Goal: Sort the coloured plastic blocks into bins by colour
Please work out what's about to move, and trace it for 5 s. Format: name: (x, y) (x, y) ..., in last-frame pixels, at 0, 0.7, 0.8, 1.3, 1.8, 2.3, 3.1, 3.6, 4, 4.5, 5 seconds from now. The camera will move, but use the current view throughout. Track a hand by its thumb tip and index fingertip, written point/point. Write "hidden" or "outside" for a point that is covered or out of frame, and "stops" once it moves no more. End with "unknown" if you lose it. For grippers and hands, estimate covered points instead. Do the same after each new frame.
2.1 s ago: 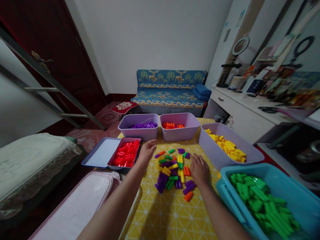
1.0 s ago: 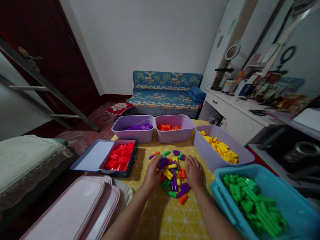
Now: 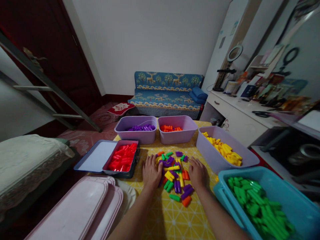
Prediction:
yellow block: (174, 168) (174, 168) (174, 168) (174, 168) (174, 168) (172, 169) hidden hidden hidden (195, 168) (197, 162)
right hand: (192, 164)/(188, 159) (180, 155)/(178, 153) (178, 152)/(178, 151) (156, 137)/(155, 133) (186, 161)/(186, 157) (174, 170)/(174, 167) (179, 169)/(179, 166) (181, 168)/(181, 175) (182, 167)/(183, 176) (183, 169)/(183, 168) (196, 170)/(192, 162)

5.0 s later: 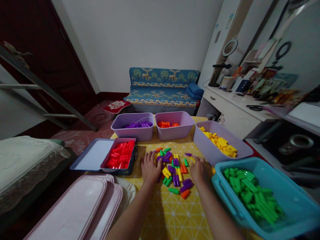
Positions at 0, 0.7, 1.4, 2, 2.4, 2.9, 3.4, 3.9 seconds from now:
yellow block: (195, 156) (197, 147) (204, 150) hidden hidden hidden hidden hidden
right hand: (194, 164)/(190, 156) (196, 147)/(199, 149) (203, 144)/(204, 143) (180, 169)/(183, 161) (184, 183)/(187, 168) (184, 164)/(179, 156) (187, 161)/(186, 154) (183, 162)/(185, 154)

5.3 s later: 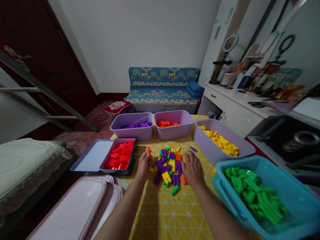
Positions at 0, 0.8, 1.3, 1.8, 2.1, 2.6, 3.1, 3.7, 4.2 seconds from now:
orange block: (149, 151) (160, 158) (159, 158) (161, 156) (161, 156) (161, 156) (161, 156) (161, 156) (158, 157)
orange block: (178, 157) (178, 157) (182, 158) (188, 159) (180, 147) hidden hidden hidden hidden
left hand: (153, 152)/(151, 154) (159, 160)/(159, 159) (159, 161)/(159, 157) (162, 158)/(161, 154) stops
right hand: (183, 161)/(185, 153) (183, 162)/(181, 152) (184, 160)/(183, 157) (190, 159)/(190, 161) (183, 145)/(182, 147) (175, 133)/(178, 129) (183, 153)/(182, 153) (177, 154)/(176, 152) (190, 160)/(186, 154)

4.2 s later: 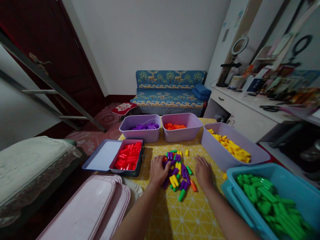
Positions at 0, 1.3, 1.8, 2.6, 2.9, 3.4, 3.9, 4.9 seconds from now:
purple block: hidden hidden hidden (171, 154) (163, 140) (163, 139) (178, 165) (149, 129)
left hand: (169, 162)/(167, 158) (171, 165)/(174, 159) (174, 166)/(174, 162) (174, 153)/(170, 160) (165, 139)/(163, 146) (164, 141)/(162, 146) (175, 169)/(175, 168) (151, 125)/(152, 128)

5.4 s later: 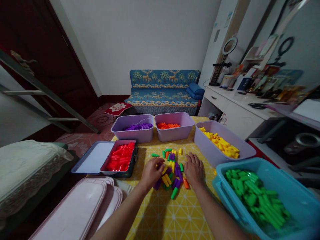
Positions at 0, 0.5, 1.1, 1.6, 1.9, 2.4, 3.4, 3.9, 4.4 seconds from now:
yellow block: (165, 169) (164, 169) (159, 153) (189, 143) hidden hidden hidden hidden hidden
left hand: (164, 164)/(165, 162) (165, 172)/(166, 168) (163, 154)/(164, 158) (194, 147)/(192, 149) (213, 141)/(212, 143) (190, 138)/(191, 128) (153, 160)/(153, 152) (158, 161)/(158, 153) (158, 161)/(160, 156)
right hand: (187, 162)/(186, 155) (187, 162)/(186, 155) (187, 162)/(186, 155) (187, 162)/(186, 155) (187, 162)/(186, 156) (187, 162)/(186, 155) (188, 162)/(186, 155) (167, 154)/(166, 148) (173, 164)/(166, 160)

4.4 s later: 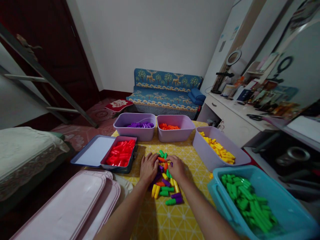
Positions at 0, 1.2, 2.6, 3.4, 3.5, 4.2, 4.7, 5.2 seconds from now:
green block: hidden hidden hidden (176, 167) (178, 168) (185, 163) (182, 160) (179, 160)
right hand: (172, 164)/(165, 160) (218, 164)/(209, 155) (171, 179)/(171, 171) (176, 158)/(177, 159) (176, 159)/(176, 158) (186, 152)/(182, 158) (179, 158)/(177, 157) (174, 160)/(173, 160)

